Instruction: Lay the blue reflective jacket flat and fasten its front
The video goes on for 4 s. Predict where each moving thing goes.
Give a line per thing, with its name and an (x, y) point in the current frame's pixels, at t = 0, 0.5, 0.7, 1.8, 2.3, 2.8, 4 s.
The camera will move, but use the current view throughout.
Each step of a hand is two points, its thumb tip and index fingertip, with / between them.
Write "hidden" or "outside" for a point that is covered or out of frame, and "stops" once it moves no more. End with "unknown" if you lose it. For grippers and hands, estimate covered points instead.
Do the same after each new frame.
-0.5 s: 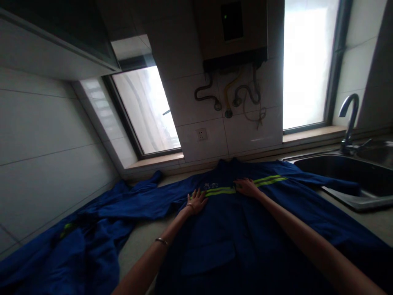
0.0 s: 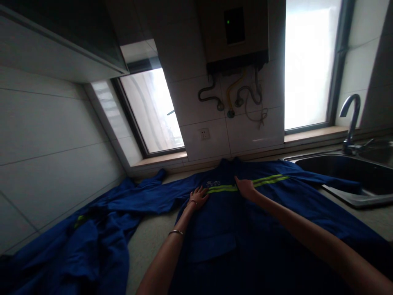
blue jacket with reflective stripes: (247, 223) (249, 226) (249, 224) (245, 205) (245, 206) stops
right hand: (242, 187)/(236, 177) (251, 201)/(244, 198) (246, 190)/(243, 186) (234, 157)/(235, 155) (225, 160)/(228, 159) (222, 160)/(222, 159) (231, 168)/(232, 164)

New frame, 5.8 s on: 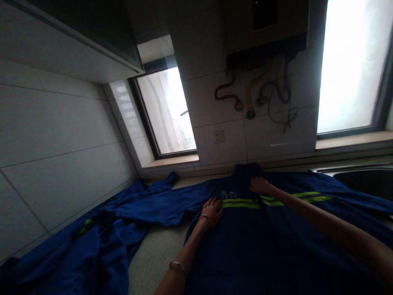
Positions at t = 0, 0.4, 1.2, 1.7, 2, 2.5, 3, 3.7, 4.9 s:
blue jacket with reflective stripes: (271, 236) (275, 244) (284, 250) (289, 259) (291, 260) (286, 254) (285, 253) (278, 249) (275, 247)
left hand: (223, 209)/(222, 201) (223, 209)/(223, 201) (324, 288)/(304, 250) outside outside unknown
right hand: (250, 187)/(254, 181) (272, 204)/(263, 197) (274, 201)/(268, 199) (276, 202)/(268, 199) (276, 201)/(268, 197) (277, 201)/(270, 196) (276, 200)/(273, 196) (275, 199)/(271, 199) (263, 208)/(271, 208)

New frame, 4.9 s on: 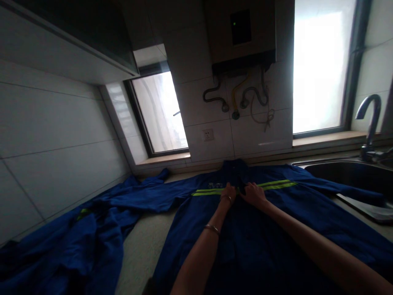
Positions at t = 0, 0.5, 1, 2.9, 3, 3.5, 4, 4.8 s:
right hand: (240, 192)/(248, 193) (245, 191)/(246, 189) (240, 183)/(240, 183) (241, 184)/(237, 183) (241, 185)/(237, 185) (240, 186)/(238, 187) (242, 184)/(239, 185) (247, 180)/(241, 175)

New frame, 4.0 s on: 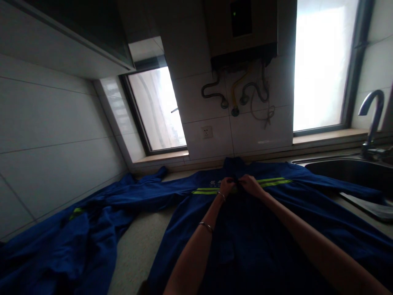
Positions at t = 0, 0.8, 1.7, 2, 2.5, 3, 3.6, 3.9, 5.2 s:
left hand: (233, 183)/(234, 180) (237, 184)/(239, 182) (234, 192)/(237, 191) (236, 190)/(238, 190) (234, 183)/(237, 185) (236, 184)/(239, 185) (237, 186)/(240, 184) (236, 186)/(239, 184) (236, 183)/(238, 184)
right hand: (242, 182)/(238, 183) (246, 178)/(240, 173) (247, 181)/(240, 177) (250, 181)/(242, 178) (243, 183)/(237, 180) (242, 184)/(234, 178) (243, 182)/(235, 174) (242, 182)/(235, 174) (242, 183)/(238, 173)

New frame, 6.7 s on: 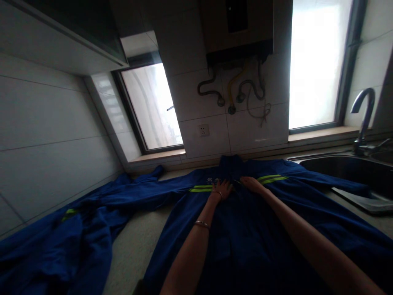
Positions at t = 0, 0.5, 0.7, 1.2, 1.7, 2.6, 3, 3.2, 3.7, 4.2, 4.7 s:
left hand: (233, 187)/(231, 182) (233, 188)/(231, 182) (233, 188)/(230, 182) (237, 196)/(235, 196) (238, 203)/(241, 206) (237, 198)/(234, 194) (236, 199)/(234, 195) (236, 199)/(235, 195) (240, 202)/(235, 194) (239, 198)/(233, 191) (237, 194)/(237, 190)
right hand: (242, 182)/(239, 183) (240, 196)/(243, 192) (240, 206)/(246, 199) (247, 199)/(245, 199) (246, 195)/(241, 197) (244, 199)/(238, 198) (243, 201)/(238, 198) (242, 201)/(238, 199) (248, 202)/(240, 198) (246, 199)/(239, 191) (245, 188)/(241, 186)

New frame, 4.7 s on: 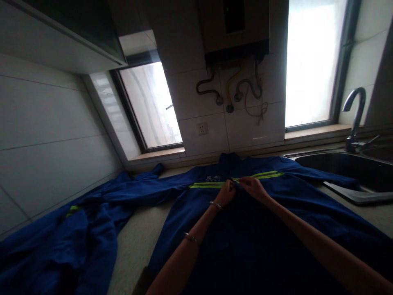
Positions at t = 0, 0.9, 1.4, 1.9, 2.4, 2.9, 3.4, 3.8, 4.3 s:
blue jacket with reflective stripes: (239, 215) (246, 224) (247, 227) stops
left hand: (234, 189)/(234, 185) (239, 212)/(239, 210) (242, 232)/(245, 233) (242, 226)/(249, 224) (242, 226)/(247, 224) (242, 226)/(240, 215) (243, 228)/(238, 216) (244, 227)/(237, 211) (247, 224)/(240, 213)
right hand: (242, 183)/(238, 181) (255, 236)/(255, 234) (259, 235)/(257, 238) (252, 223)/(246, 217) (253, 229)/(245, 225) (249, 227)/(244, 225) (253, 227)/(244, 220) (253, 226)/(246, 222) (254, 227)/(246, 217)

